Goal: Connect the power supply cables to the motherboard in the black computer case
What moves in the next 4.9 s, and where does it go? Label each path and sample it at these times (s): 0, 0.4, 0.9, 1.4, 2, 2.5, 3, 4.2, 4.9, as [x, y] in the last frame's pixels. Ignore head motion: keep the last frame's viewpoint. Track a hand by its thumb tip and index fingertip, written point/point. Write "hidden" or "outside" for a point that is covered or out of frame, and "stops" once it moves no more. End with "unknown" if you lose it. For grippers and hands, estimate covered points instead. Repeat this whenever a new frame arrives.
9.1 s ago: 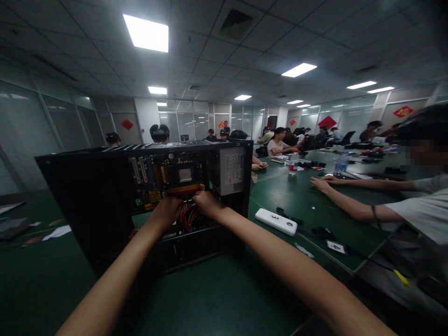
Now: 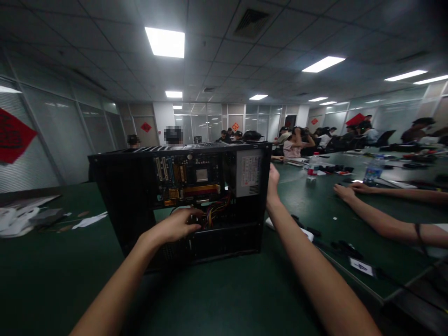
multicolored power cable bundle: [208, 217] [208, 210] [212, 201] [205, 201] [209, 202] [205, 199] [201, 210] stops
left hand: [199, 225]/[204, 215] [204, 200]/[207, 200] [193, 196]/[195, 186] [194, 199]/[193, 186] [206, 197]/[197, 178] [197, 189]/[197, 173] [196, 197]/[201, 190] [189, 204]/[190, 203] [196, 205]/[201, 204]

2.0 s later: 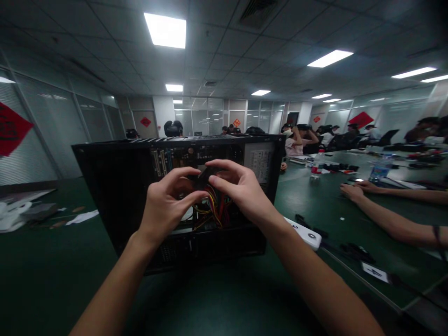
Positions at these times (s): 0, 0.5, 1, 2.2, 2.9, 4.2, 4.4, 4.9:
multicolored power cable bundle: [214, 202] [209, 198] [203, 209] [203, 209] stops
left hand: [210, 195]/[200, 174] [200, 186]/[200, 168] [198, 194]/[203, 187] [190, 202]/[190, 201] [196, 203]/[202, 201] [195, 202]/[199, 203] stops
right hand: [209, 180]/[204, 165] [220, 180]/[200, 167] [214, 193]/[204, 189] [215, 199]/[210, 197] [213, 205]/[210, 203] [209, 201]/[205, 202] stops

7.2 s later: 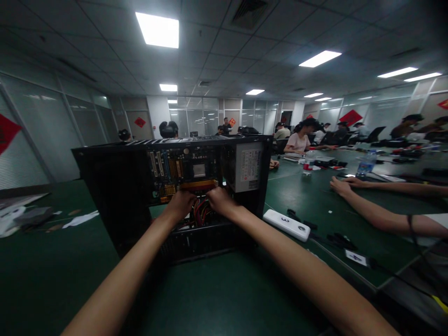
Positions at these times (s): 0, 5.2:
black computer case: [179, 198] [151, 203]
left hand: [195, 199]/[197, 203] [136, 238]/[122, 238]
right hand: [212, 199]/[209, 201] [223, 200]/[215, 210]

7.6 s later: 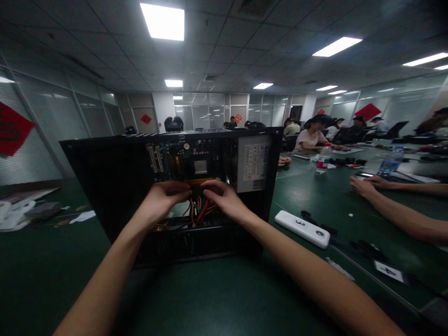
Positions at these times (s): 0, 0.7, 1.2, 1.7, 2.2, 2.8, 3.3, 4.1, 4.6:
left hand: [193, 194]/[192, 190] [197, 200]/[200, 189] [195, 198]/[199, 197] [192, 199]/[195, 194] [196, 201]/[200, 200] [196, 201]/[202, 200] [196, 201]/[199, 200] stops
right hand: [204, 193]/[201, 188] [205, 192]/[202, 187] [210, 204]/[196, 190] [218, 199]/[213, 199] [214, 205]/[213, 204] [213, 208]/[211, 206] stops

